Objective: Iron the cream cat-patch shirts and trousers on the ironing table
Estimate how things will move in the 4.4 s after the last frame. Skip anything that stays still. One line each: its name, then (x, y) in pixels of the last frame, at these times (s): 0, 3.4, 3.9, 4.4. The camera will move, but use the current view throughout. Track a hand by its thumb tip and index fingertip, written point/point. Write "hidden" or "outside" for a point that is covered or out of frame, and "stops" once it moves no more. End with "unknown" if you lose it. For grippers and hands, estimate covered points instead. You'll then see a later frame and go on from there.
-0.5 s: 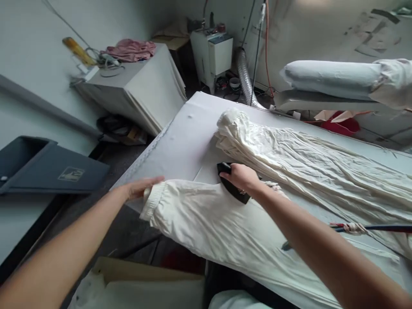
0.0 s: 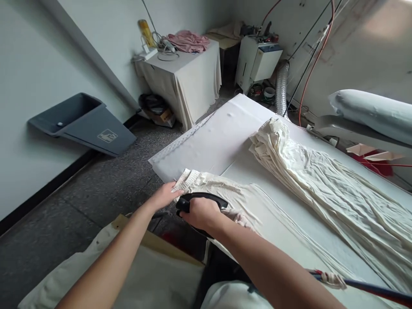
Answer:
black steam iron: (202, 206) outside stops
cream trousers: hidden (297, 157) (332, 233) (313, 234)
right hand: (180, 216)/(191, 214) (375, 196)/(355, 186) outside outside

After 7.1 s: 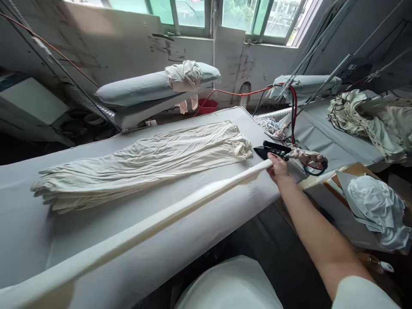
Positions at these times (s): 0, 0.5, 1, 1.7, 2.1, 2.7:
black steam iron: (272, 151) (271, 153) (261, 190) (166, 220) (106, 293) (126, 281)
cream trousers: (135, 233) (183, 209) (187, 220) (172, 246) (145, 270) (147, 268)
right hand: (266, 154)/(268, 157) (270, 161)/(270, 156) (250, 184)/(254, 185) (137, 233)/(149, 222) outside outside/(86, 305)

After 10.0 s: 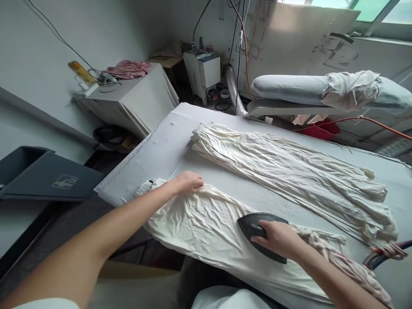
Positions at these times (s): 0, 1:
black steam iron: (264, 235) (156, 208)
cream trousers: (232, 236) (195, 239)
left hand: (199, 188)/(198, 189) (127, 207)/(134, 205)
right hand: (255, 237)/(262, 237) (129, 215)/(150, 208)

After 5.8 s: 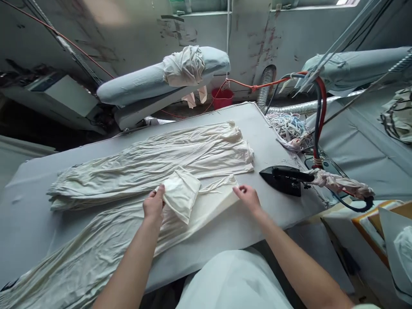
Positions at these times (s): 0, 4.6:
black steam iron: (283, 179) (238, 214)
cream trousers: (116, 245) (152, 246)
right hand: (233, 188)/(236, 195) (232, 205)/(237, 200)

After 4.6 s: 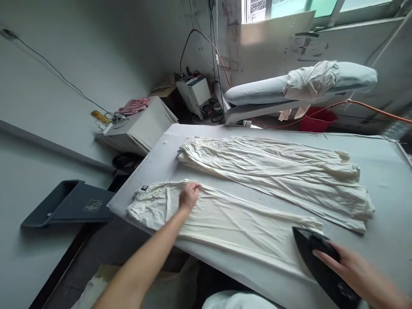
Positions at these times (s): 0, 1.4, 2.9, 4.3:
black steam iron: (322, 265) (111, 213) hidden (362, 232)
cream trousers: (222, 221) (176, 214) hidden hidden
left hand: (197, 188)/(204, 187) (132, 203)/(138, 204) unknown
right hand: (320, 249)/(326, 247) (119, 223)/(138, 218) unknown

